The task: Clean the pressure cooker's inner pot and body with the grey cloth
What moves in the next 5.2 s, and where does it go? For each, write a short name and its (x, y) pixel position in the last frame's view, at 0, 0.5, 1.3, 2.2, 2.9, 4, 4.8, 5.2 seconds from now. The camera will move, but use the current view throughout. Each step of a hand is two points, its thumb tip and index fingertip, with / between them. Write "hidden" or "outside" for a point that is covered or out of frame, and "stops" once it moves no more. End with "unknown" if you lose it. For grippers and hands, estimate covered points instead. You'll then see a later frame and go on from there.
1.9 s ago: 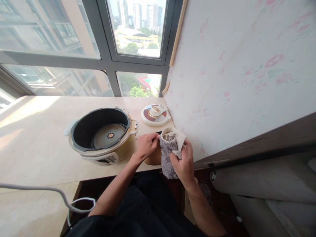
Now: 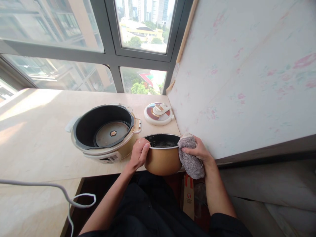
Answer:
gold inner pot with black lining: (162, 154) (160, 154) (163, 152) (163, 155) (156, 159) (162, 156) (155, 154) (147, 153)
grey cloth: (191, 157) (183, 157) (189, 150) (193, 151) (180, 161) (190, 149) (184, 158) (174, 168)
left hand: (148, 144)/(150, 150) (166, 144)/(161, 150) (151, 135)/(145, 145) (141, 137)/(146, 147) (163, 141)/(159, 150) (140, 144)/(141, 158) (150, 150)/(156, 151) (163, 147)/(159, 156)
right hand: (182, 150)/(182, 142) (172, 147)/(173, 138) (183, 137)/(184, 134) (184, 139)/(184, 135) (172, 146)/(175, 140) (184, 137)/(180, 133) (177, 145)/(177, 138) (166, 152)/(168, 144)

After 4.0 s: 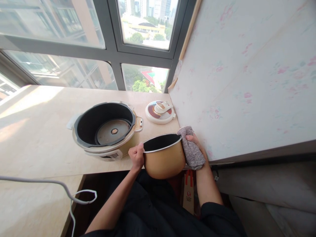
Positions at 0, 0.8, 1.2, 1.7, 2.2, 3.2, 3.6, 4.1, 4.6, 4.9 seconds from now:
gold inner pot with black lining: (163, 155) (162, 155) (156, 155) (159, 156) (159, 154) (168, 141) (168, 140) (168, 141) (162, 140) (162, 140)
grey cloth: (192, 149) (186, 157) (175, 168) (184, 159) (185, 151) (186, 163) (186, 164) (188, 167) (189, 162) (172, 155)
left hand: (141, 143)/(141, 156) (151, 149)/(157, 150) (164, 146)/(160, 155) (148, 141)/(154, 144) (145, 151)/(149, 158) (166, 150)/(160, 157) (167, 151)/(162, 158) (168, 153)/(162, 159) (167, 152)/(167, 152) (154, 155)/(156, 143)
right hand: (186, 136)/(182, 132) (178, 144)/(179, 137) (167, 151)/(169, 143) (179, 147)/(180, 139) (179, 137)/(178, 137) (190, 148)/(190, 148) (190, 149)/(191, 149) (193, 153)/(195, 152) (194, 148)/(195, 146) (175, 140)/(178, 136)

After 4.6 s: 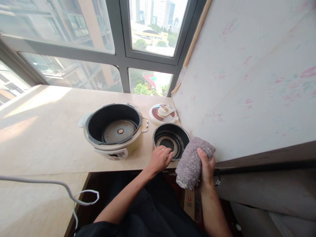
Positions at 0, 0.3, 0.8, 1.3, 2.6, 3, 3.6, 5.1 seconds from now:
grey cloth: (193, 163) (178, 155) (117, 141) (109, 109) (122, 139) (110, 139) (121, 111) (113, 137)
left hand: (172, 153)/(171, 153) (161, 154)/(163, 142) (124, 147)/(111, 123) (109, 115)/(103, 105) (109, 143)/(127, 140) (100, 135)/(115, 138) (108, 118)/(119, 107) (100, 135)/(115, 136)
right hand: (198, 149)/(199, 147) (181, 140)/(183, 137) (121, 135)/(122, 119) (134, 121)/(140, 113) (143, 117)/(141, 117) stops

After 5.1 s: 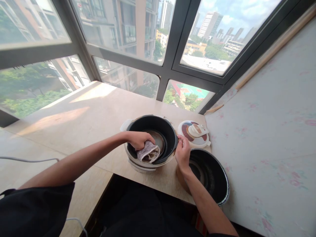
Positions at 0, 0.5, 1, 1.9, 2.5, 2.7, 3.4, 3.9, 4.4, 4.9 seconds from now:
grey cloth: (149, 152) (150, 131) (157, 116) (163, 124) (137, 127) (139, 132) (165, 150) (158, 153) (144, 143) (138, 123)
left hand: (138, 148)/(150, 152) (141, 128)/(145, 127) (151, 117)/(151, 111) (161, 124)/(168, 118) (136, 123)/(139, 120) (135, 133)/(140, 129) (160, 156)/(168, 148) (158, 164)/(159, 157) (142, 146)/(146, 145) (137, 121)/(140, 116)

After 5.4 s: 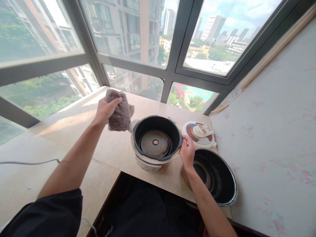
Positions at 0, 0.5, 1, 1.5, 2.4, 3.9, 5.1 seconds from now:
grey cloth: (139, 118) (135, 115) (140, 117) (147, 117) (131, 144) (156, 169) (162, 129)

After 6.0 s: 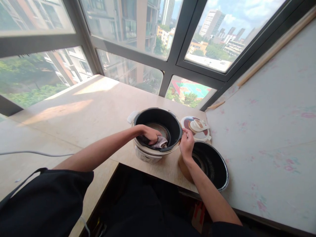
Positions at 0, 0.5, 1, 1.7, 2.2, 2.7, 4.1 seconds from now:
grey cloth: (159, 142) (154, 139) (147, 130) (161, 144) (163, 137) (159, 144) (148, 134)
left hand: (151, 144)/(160, 144) (143, 141)/(157, 138) (141, 130)/(148, 135) (171, 137)/(171, 135) (167, 125)/(166, 125) (162, 146)/(165, 148) (142, 141)/(153, 130)

